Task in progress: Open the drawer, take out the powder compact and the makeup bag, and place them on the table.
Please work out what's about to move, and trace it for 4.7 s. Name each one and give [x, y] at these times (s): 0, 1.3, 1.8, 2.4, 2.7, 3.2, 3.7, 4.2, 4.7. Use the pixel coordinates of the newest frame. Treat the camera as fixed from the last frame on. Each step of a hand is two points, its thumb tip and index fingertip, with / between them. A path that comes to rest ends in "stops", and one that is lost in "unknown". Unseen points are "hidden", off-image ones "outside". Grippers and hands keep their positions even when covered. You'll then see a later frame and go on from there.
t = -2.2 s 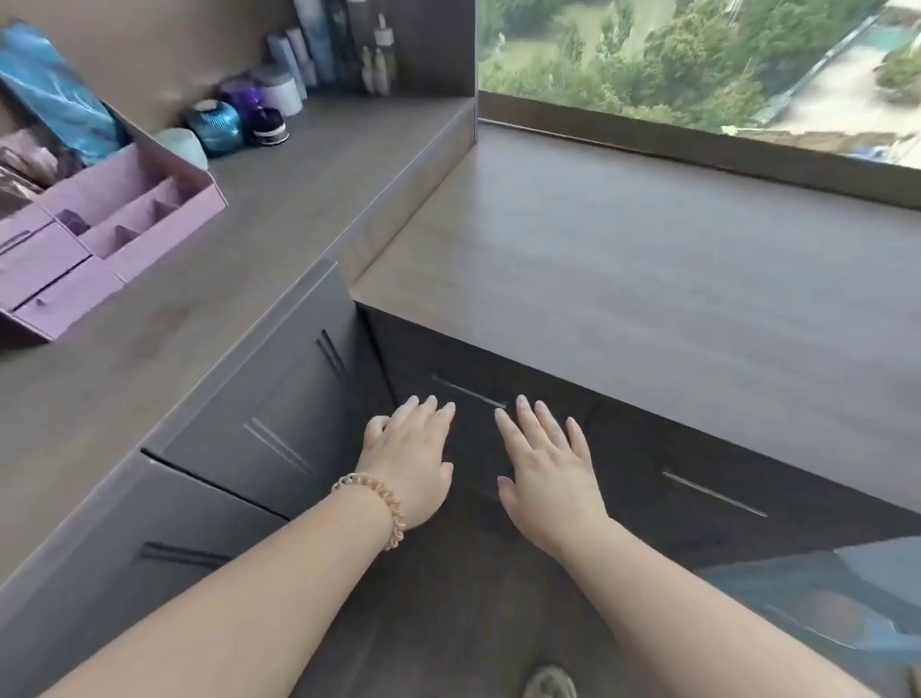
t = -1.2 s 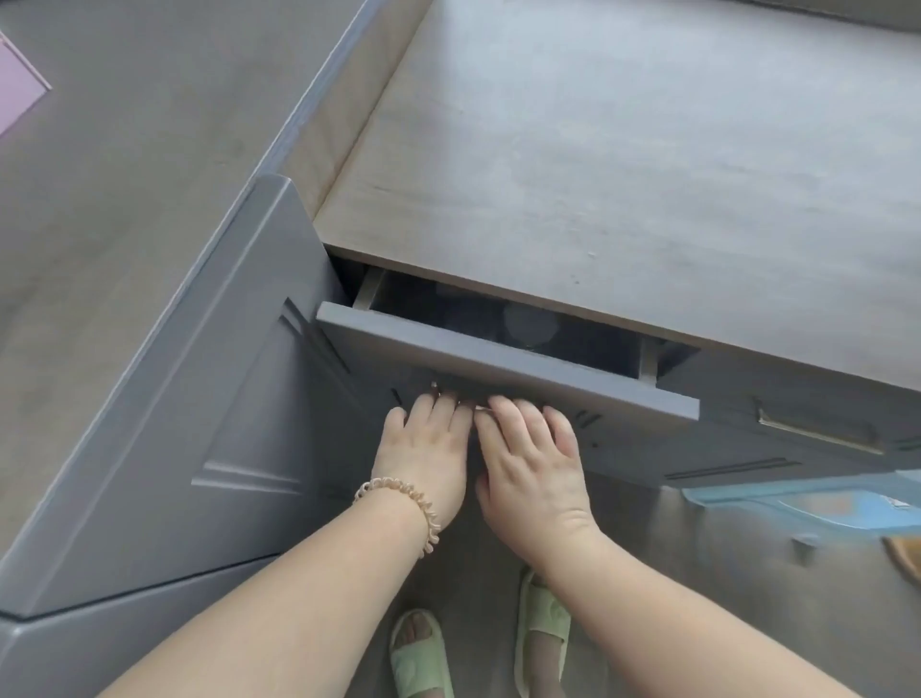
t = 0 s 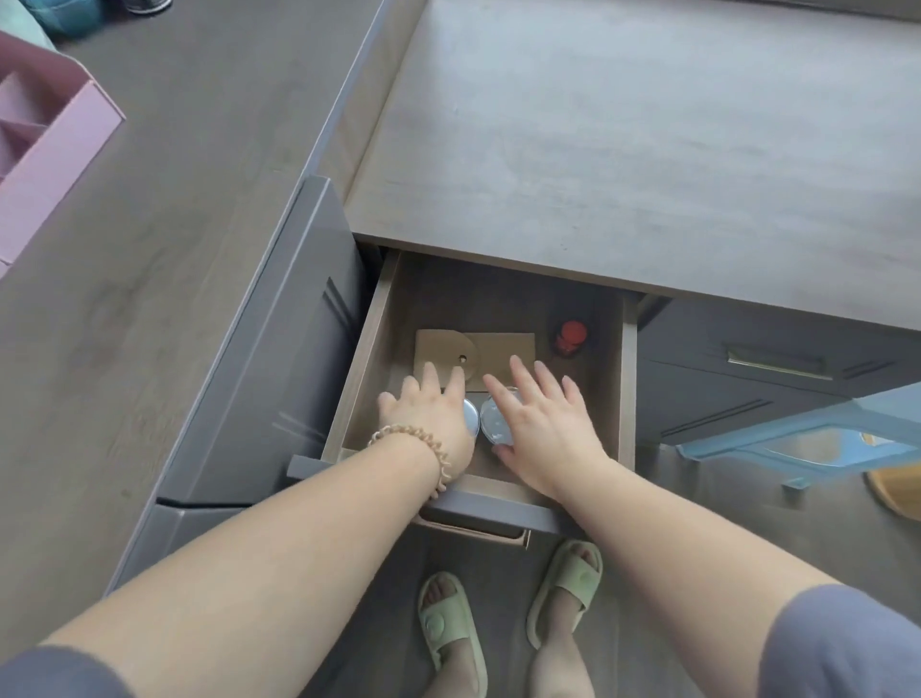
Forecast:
round silver compact: [460, 419] [858, 209] outside outside outside stops
round clear-lidded powder compact: [502, 419] outside outside outside stops
beige makeup pouch: [475, 360] [475, 360] [475, 360] [475, 360] [475, 360] [475, 360] [472, 364] [465, 358] [862, 99]
left hand: [472, 427]/[456, 361] [908, 250]/[887, 131] outside outside outside [684, 277]/[657, 227] [458, 386]/[424, 347] [433, 328]/[405, 294] [833, 183]/[784, 105]
right hand: [491, 435]/[486, 370] outside outside outside outside [774, 302]/[772, 240] [508, 376]/[490, 348] [492, 371]/[477, 341] [870, 130]/[913, 69]

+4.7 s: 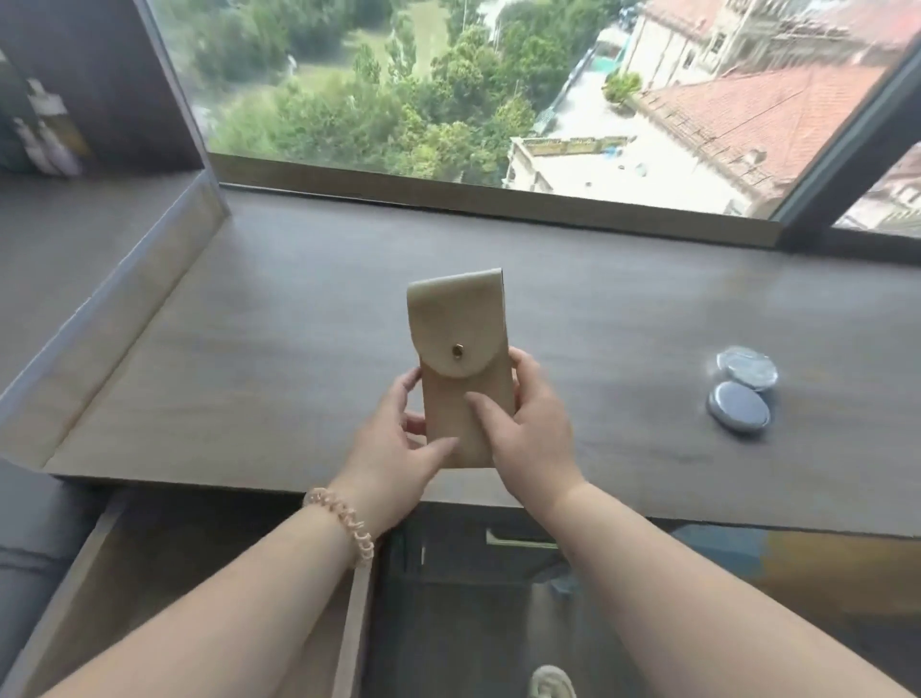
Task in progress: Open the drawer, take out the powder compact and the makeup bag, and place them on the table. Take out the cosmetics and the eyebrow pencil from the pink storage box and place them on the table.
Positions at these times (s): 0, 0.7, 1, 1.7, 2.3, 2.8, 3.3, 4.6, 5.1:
beige makeup pouch: [462, 370] [669, 365] stops
left hand: [459, 433]/[424, 363] [688, 400]/[658, 360] [691, 381]/[673, 335] [139, 487]/[64, 359] outside outside outside outside outside
right hand: [470, 395]/[481, 355] [700, 397]/[713, 353] [697, 381]/[699, 330] [218, 438]/[182, 329] outside outside outside outside outside

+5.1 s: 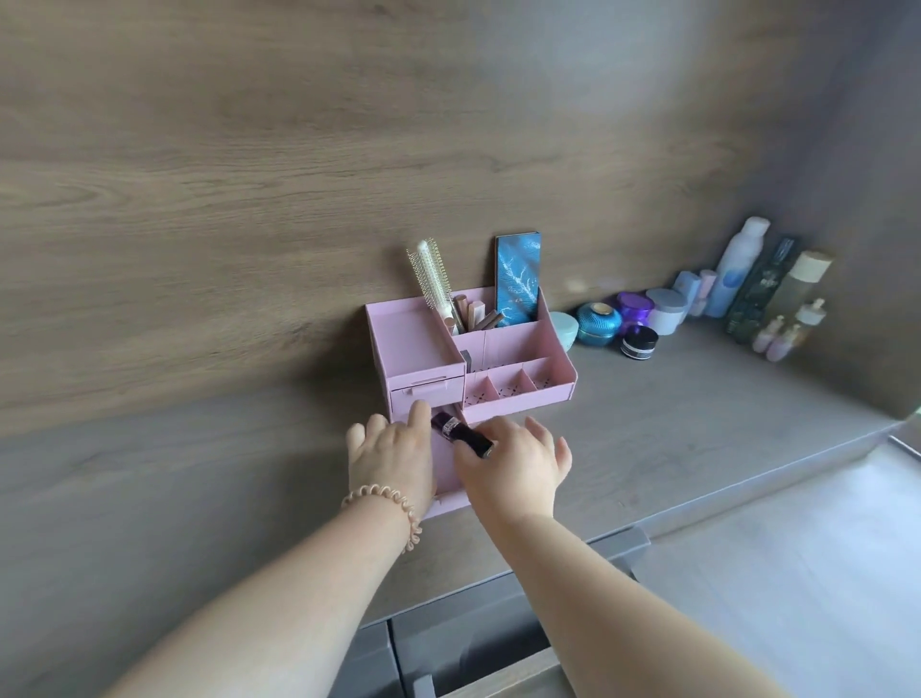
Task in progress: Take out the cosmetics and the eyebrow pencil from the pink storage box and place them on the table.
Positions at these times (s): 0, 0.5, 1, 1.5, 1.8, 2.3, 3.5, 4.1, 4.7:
black and silver lipstick: [460, 433] [702, 533] hidden hidden hidden hidden hidden hidden hidden
pink lip glaze tube: hidden [619, 457] outside hidden hidden hidden hidden hidden hidden
left hand: [405, 454]/[421, 423] [616, 487]/[636, 429] unknown
right hand: [467, 442]/[473, 446] [688, 526]/[690, 524] unknown

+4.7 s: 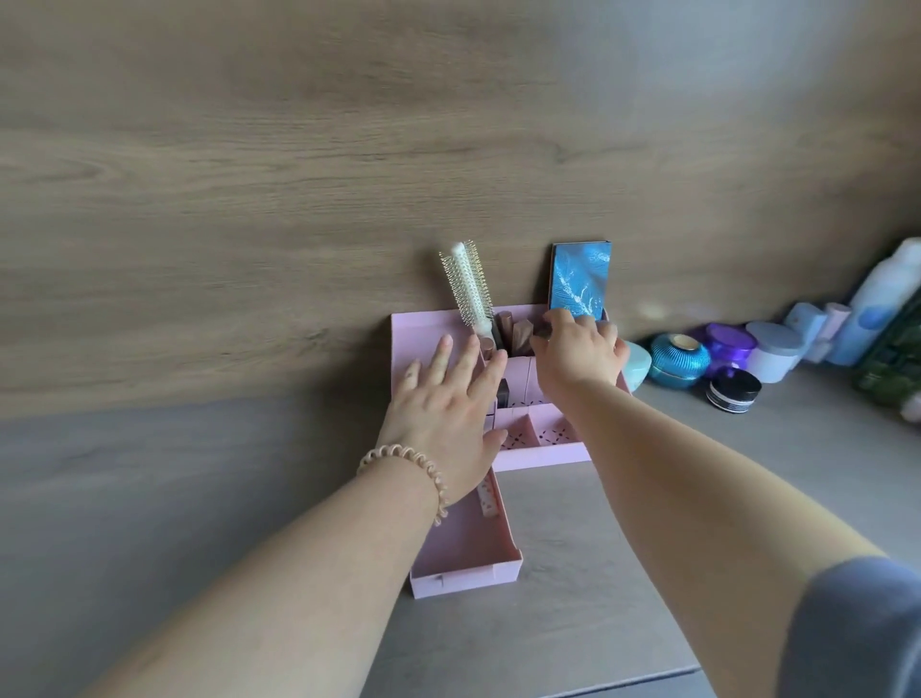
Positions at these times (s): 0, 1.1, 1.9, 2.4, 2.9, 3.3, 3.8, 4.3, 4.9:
left hand: [508, 415]/[501, 336] [522, 414]/[482, 322] outside unknown
right hand: [542, 329]/[550, 326] [609, 293]/[596, 301] unknown

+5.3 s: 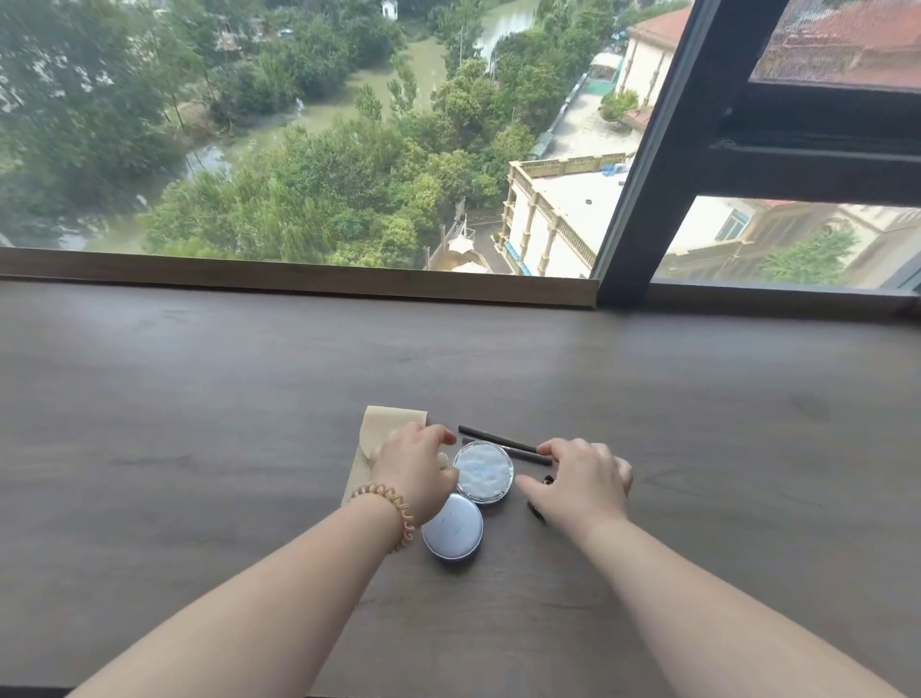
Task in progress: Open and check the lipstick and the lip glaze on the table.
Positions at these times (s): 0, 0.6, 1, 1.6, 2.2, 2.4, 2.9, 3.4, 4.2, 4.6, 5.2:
black and silver lipstick: [543, 501] [538, 419] [525, 413] [483, 397] [475, 410] [467, 422] [563, 496] [596, 463] [598, 461] [610, 432] [604, 439]
black lipstick cap: hidden hidden [489, 372] [347, 303] [386, 394] [418, 434] [500, 490] [558, 468] [565, 478] stops
left hand: [448, 455]/[453, 433] [557, 440]/[548, 430] [532, 375]/[531, 397] [367, 259]/[381, 303] [405, 422]/[411, 374] [427, 449]/[431, 405] [498, 505]/[522, 481] [558, 471]/[565, 454] [584, 467]/[562, 435] [636, 430]/[614, 425] [608, 432]/[602, 425]
right hand: [522, 467]/[537, 447] [534, 422]/[545, 394] [491, 424]/[515, 395] [460, 416]/[482, 411] [443, 423]/[460, 415] [436, 430]/[453, 421] [547, 501]/[556, 497] [588, 471]/[591, 465] [586, 468]/[590, 462] [597, 443]/[595, 435] [588, 458]/[585, 420]

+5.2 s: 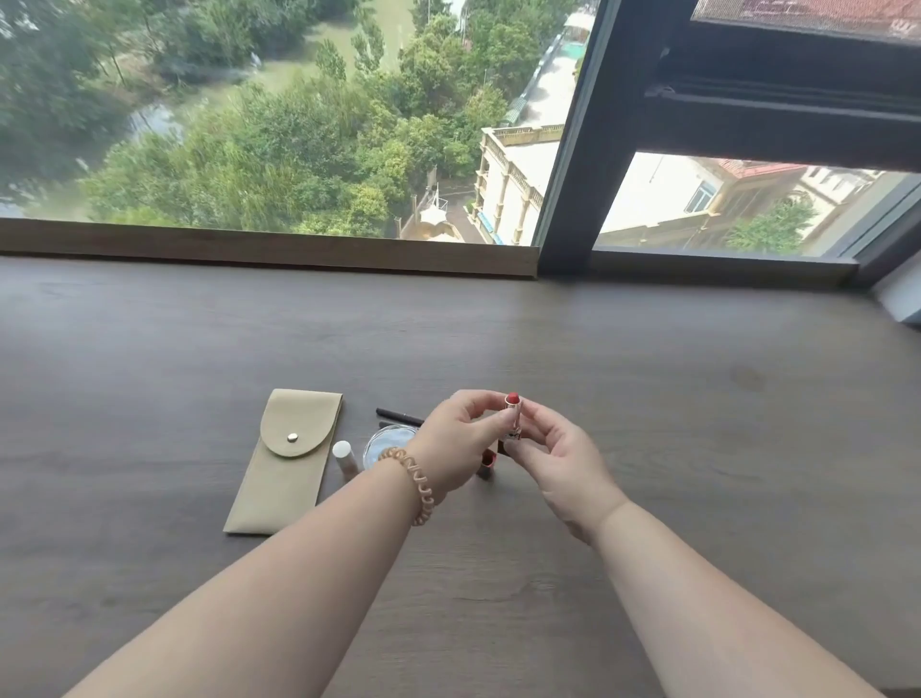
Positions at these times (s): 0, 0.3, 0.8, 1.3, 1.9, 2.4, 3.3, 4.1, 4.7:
black and silver lipstick: [511, 423] [530, 445] [516, 461] stops
pink lip glaze tube: [347, 461] [347, 459] [346, 457] [357, 424] [308, 392] [274, 388] [338, 416] [337, 396] [426, 493]
lip glaze cap with applicator wand: hidden hidden hidden hidden [333, 390] [301, 388] hidden [466, 364] [470, 492]
left hand: [519, 414]/[517, 406] [413, 393]/[422, 360] [357, 460]/[344, 429] [366, 416]/[356, 432] [312, 356]/[315, 427] [282, 347]/[303, 405] [367, 399]/[347, 432] [334, 361]/[367, 400] [433, 491]/[428, 488]
right hand: [502, 442]/[499, 401] [503, 458]/[520, 449] [491, 482]/[528, 421] [344, 413]/[379, 430] [338, 358]/[331, 400] [313, 350]/[307, 397] [358, 389]/[359, 448] [467, 377]/[473, 368] [465, 489]/[470, 489]

